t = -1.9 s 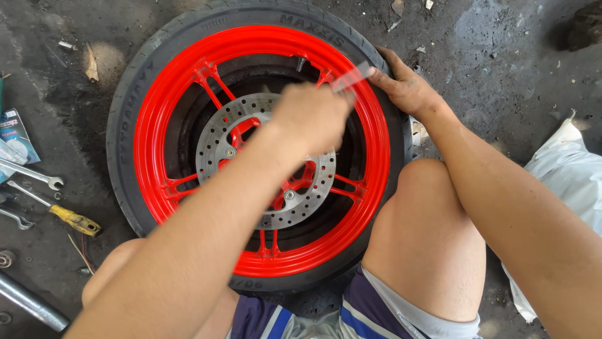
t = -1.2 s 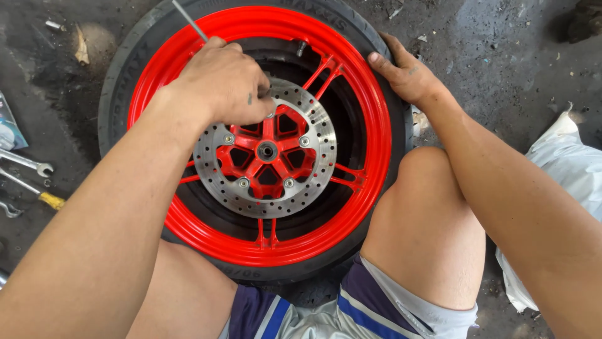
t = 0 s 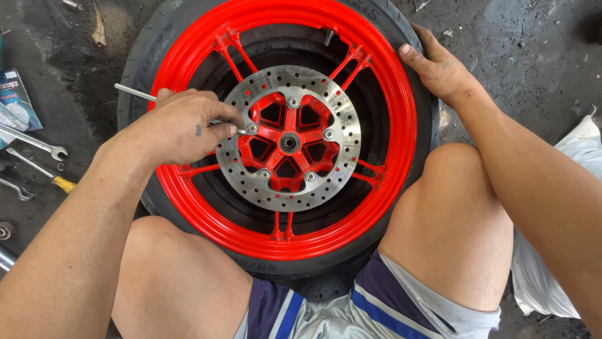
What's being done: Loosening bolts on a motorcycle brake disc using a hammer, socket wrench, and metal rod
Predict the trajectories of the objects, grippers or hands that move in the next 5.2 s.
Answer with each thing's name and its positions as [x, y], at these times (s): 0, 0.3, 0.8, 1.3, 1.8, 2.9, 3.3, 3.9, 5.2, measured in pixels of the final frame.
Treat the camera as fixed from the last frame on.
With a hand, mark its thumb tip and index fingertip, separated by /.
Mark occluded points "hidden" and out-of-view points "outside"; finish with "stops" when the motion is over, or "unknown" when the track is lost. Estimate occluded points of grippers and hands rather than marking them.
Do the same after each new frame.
long metal hex key: [179, 107] [183, 97] [197, 70] [205, 84] [198, 94] [299, 151] [308, 147] [279, 67] [301, 85]
left hand: [229, 127]/[245, 130] [233, 128]/[248, 130] [238, 123]/[247, 130] [231, 122]/[188, 95] [212, 112]/[180, 75] [306, 149]/[327, 139] [356, 165]/[323, 161] [312, 17]/[317, 20] outside/[381, 4]

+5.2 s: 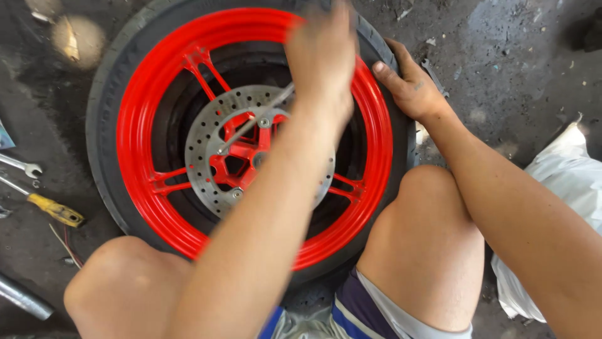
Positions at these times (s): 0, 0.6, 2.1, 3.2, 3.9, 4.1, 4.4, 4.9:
long metal hex key: [266, 111] [169, 135] [256, 102] [264, 106] [245, 143] [257, 188] [320, 211] [354, 172]
left hand: [342, 7]/[343, 31] [162, 138]/[130, 116] [289, 143]/[297, 156] [277, 127]/[249, 97] [262, 151]/[226, 138] [261, 191]/[240, 211] [333, 216]/[323, 216] [401, 192]/[366, 197]

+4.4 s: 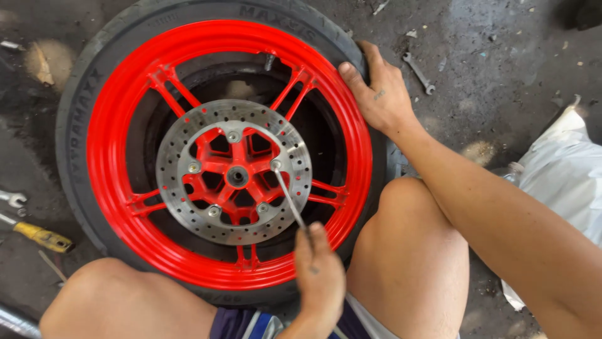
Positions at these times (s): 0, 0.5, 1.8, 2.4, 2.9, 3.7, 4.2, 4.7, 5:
long metal hex key: [301, 221] [333, 179] [212, 180] [326, 152] [211, 182] [285, 97] [290, 221] [268, 96] [266, 102]
left hand: [313, 227]/[307, 226] [381, 198]/[348, 204] [162, 183]/[152, 205] [386, 123]/[391, 114] [151, 186]/[143, 211] [305, 45]/[307, 49] [293, 228]/[296, 213] [287, 70]/[244, 16] [271, 140]/[274, 126]
right hand: [345, 65]/[357, 43] [350, 62]/[354, 44] [347, 57]/[347, 39] [346, 64]/[347, 42] [346, 63]/[347, 44] [345, 63]/[344, 45] [345, 63]/[345, 46] [341, 64]/[344, 43] [343, 67]/[345, 48]

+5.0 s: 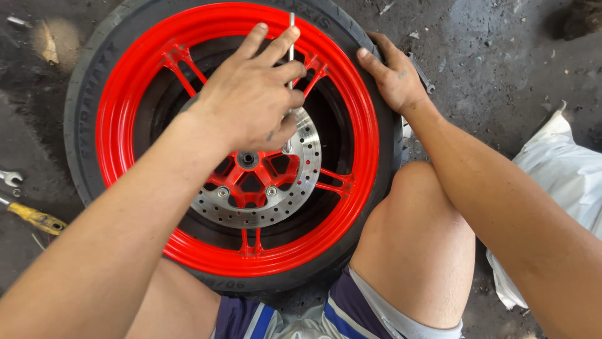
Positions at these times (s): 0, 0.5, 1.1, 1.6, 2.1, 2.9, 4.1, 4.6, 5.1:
long metal hex key: [290, 80] [287, 81] [275, 79] [283, 77] [290, 85] [240, 136] [210, 157] [214, 156] [220, 164]
left hand: [293, 118]/[294, 106] [296, 152]/[299, 126] [280, 138]/[286, 113] [303, 147]/[308, 121] [297, 137]/[293, 153] [250, 185]/[264, 192] [241, 194]/[253, 196] [261, 186]/[245, 189] [228, 182]/[203, 155]

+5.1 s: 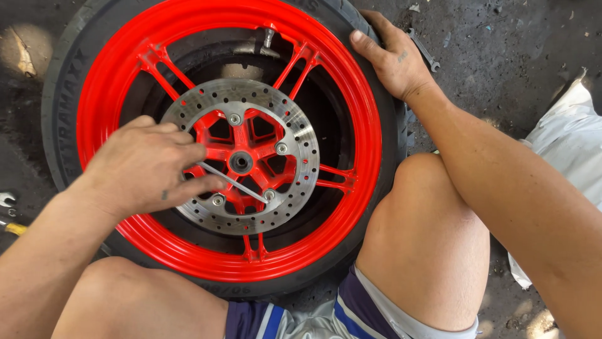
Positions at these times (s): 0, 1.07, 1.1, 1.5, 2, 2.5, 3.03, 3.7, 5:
long metal hex key: [212, 169] [271, 245] [266, 249] [255, 252] [300, 244] [333, 177] [323, 179] [331, 166] [261, 267]
left hand: [222, 189]/[194, 161] [261, 243]/[259, 260] [268, 248]/[270, 260] [262, 239]/[255, 273] [294, 233]/[313, 260] [372, 135]/[394, 160] [388, 166]/[385, 166] [390, 145]/[384, 147] [223, 271]/[218, 304]
right hand: [356, 35]/[353, 15] [368, 32]/[374, 10] [371, 34]/[379, 11] [359, 28]/[355, 8] [365, 26]/[364, 8] [361, 18]/outside [360, 22]/[364, 4] [361, 17]/[365, 1] [358, 32]/[364, 16]

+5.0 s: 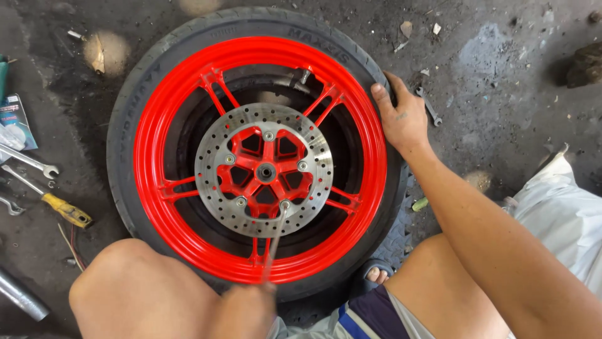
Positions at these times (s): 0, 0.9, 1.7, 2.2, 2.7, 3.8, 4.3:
long metal hex key: [270, 259] hidden [317, 246] [292, 249] [246, 253] [255, 165] [319, 171]
left hand: [240, 256]/[230, 284] [368, 151]/[372, 147] [355, 277]/[345, 275] [338, 118]/[342, 113] [196, 295]/[195, 285] [218, 149]/[233, 137] [332, 176]/[335, 172]

